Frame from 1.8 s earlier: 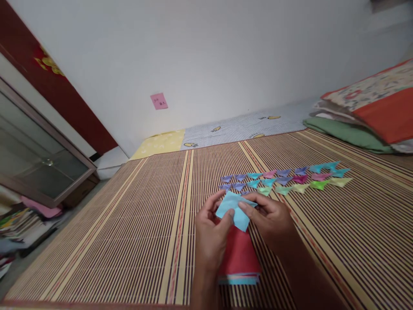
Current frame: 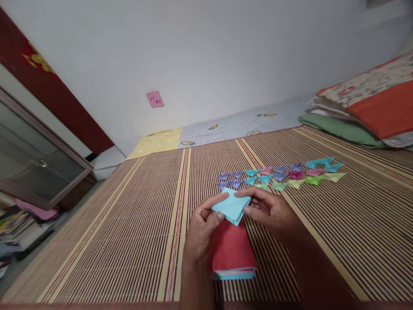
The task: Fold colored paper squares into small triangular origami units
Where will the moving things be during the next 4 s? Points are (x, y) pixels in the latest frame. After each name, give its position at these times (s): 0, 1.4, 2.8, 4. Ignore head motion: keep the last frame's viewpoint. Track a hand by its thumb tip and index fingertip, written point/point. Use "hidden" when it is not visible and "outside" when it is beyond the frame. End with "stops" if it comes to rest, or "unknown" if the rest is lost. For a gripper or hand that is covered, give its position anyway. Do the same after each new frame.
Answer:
light blue folded paper: (232, 207) (230, 212) (240, 220) (234, 208)
left hand: (228, 213)/(226, 196) (232, 205)/(227, 204) (234, 204)/(232, 211) (232, 205)/(228, 201)
right hand: (242, 206)/(236, 198) (232, 206)/(240, 210) (234, 206)/(243, 216) (245, 201)/(234, 204)

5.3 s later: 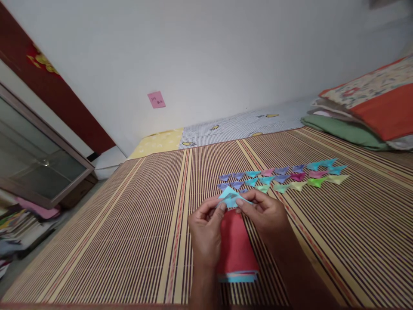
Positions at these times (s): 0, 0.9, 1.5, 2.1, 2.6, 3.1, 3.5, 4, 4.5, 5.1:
light blue folded paper: (231, 198) (234, 205) (234, 205) (232, 211) (234, 216) (244, 209) (246, 206) (234, 208) (238, 211) (236, 203)
left hand: (226, 203)/(226, 201) (231, 204)/(229, 206) (228, 202)/(224, 207) (227, 203)/(223, 207) (233, 205)/(226, 208) (245, 210)/(237, 209) (243, 205)/(244, 223) (240, 208)/(238, 217) (243, 210)/(238, 222) (240, 209)/(236, 204)
right hand: (236, 199)/(237, 205) (237, 202)/(240, 210) (235, 202)/(239, 211) (228, 207)/(232, 198) (243, 199)/(243, 195) (240, 202)/(247, 212) (244, 198)/(249, 209) (237, 210)/(243, 219) (244, 204)/(245, 210) (239, 197)/(241, 210)

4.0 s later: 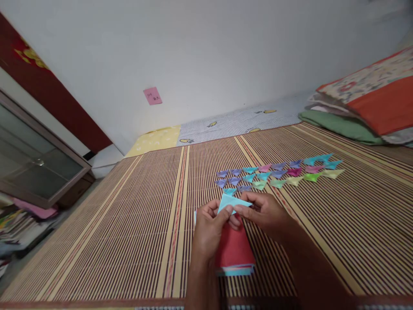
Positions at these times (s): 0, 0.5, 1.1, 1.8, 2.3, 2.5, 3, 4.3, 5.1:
left hand: (236, 204)/(235, 213) (240, 206)/(234, 217) (237, 204)/(233, 200) (230, 199)/(233, 200) (225, 196)/(235, 202) (225, 196)/(235, 203) (221, 196)/(237, 204) (224, 202)/(235, 199) (222, 209)/(229, 188)
right hand: (233, 206)/(239, 215) (240, 199)/(242, 206) (236, 193)/(238, 206) (234, 194)/(230, 206) (232, 195)/(228, 208) (232, 196)/(229, 209) (229, 198)/(225, 207) (230, 201)/(227, 201) (237, 198)/(231, 199)

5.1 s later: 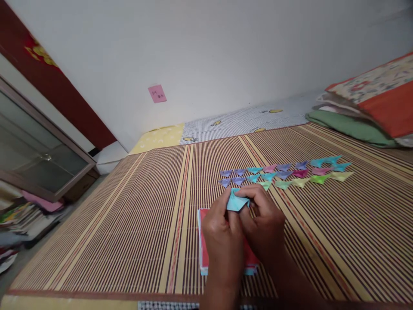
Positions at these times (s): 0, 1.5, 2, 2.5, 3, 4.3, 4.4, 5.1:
light blue folded paper: (237, 201) (241, 204) (249, 203) (246, 203) (254, 207) (238, 209) (239, 211) (238, 201)
left hand: (227, 208)/(234, 187) (237, 202)/(234, 196) (240, 208)/(242, 204) (239, 210)/(240, 202) (241, 195)/(245, 196) (232, 196)/(239, 196) (234, 197)/(241, 198) (234, 196)/(240, 207)
right hand: (242, 198)/(237, 198) (245, 197)/(244, 191) (248, 196)/(244, 192) (248, 198)/(241, 195) (249, 198)/(245, 189) (239, 197)/(235, 196) (239, 197)/(235, 198) (242, 193)/(239, 190)

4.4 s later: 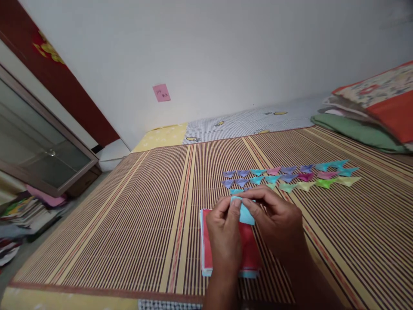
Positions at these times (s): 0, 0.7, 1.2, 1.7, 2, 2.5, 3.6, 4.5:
light blue folded paper: (244, 212) (243, 203) (243, 207) (233, 209) (236, 212) (232, 212) (241, 213) (240, 213)
left hand: (239, 198)/(246, 199) (239, 196)/(245, 208) (240, 198)/(246, 205) (233, 196)/(231, 202) (236, 200)/(233, 207) (234, 200)/(230, 208) (236, 203)/(242, 220) (234, 200)/(238, 220)
right hand: (244, 198)/(240, 199) (247, 194)/(243, 191) (243, 196)/(240, 196) (247, 208)/(239, 202) (241, 212)/(235, 208) (232, 224)/(229, 217) (237, 207)/(239, 211) (243, 208)/(246, 209)

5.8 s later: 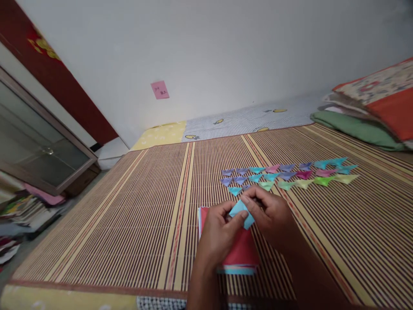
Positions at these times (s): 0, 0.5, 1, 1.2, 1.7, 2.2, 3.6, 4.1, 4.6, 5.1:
light blue folded paper: (242, 214) (244, 213) (236, 210) (235, 208) (237, 213) (230, 203) (229, 198) (226, 203) (236, 208) (238, 212)
left hand: (249, 209)/(251, 218) (247, 207)/(247, 217) (236, 199)/(234, 212) (234, 198)/(234, 209) (247, 208)/(242, 219) (236, 203)/(232, 211) (223, 195)/(217, 185) (221, 195)/(220, 194) (231, 198)/(232, 200) (234, 200)/(235, 205)
right hand: (243, 196)/(244, 205) (242, 197)/(243, 206) (237, 206)/(242, 215) (240, 203)/(243, 215) (238, 205)/(237, 204) (239, 207)/(239, 207) (240, 203)/(227, 204) (239, 204)/(224, 205) (240, 196)/(238, 200) (241, 197)/(235, 199)

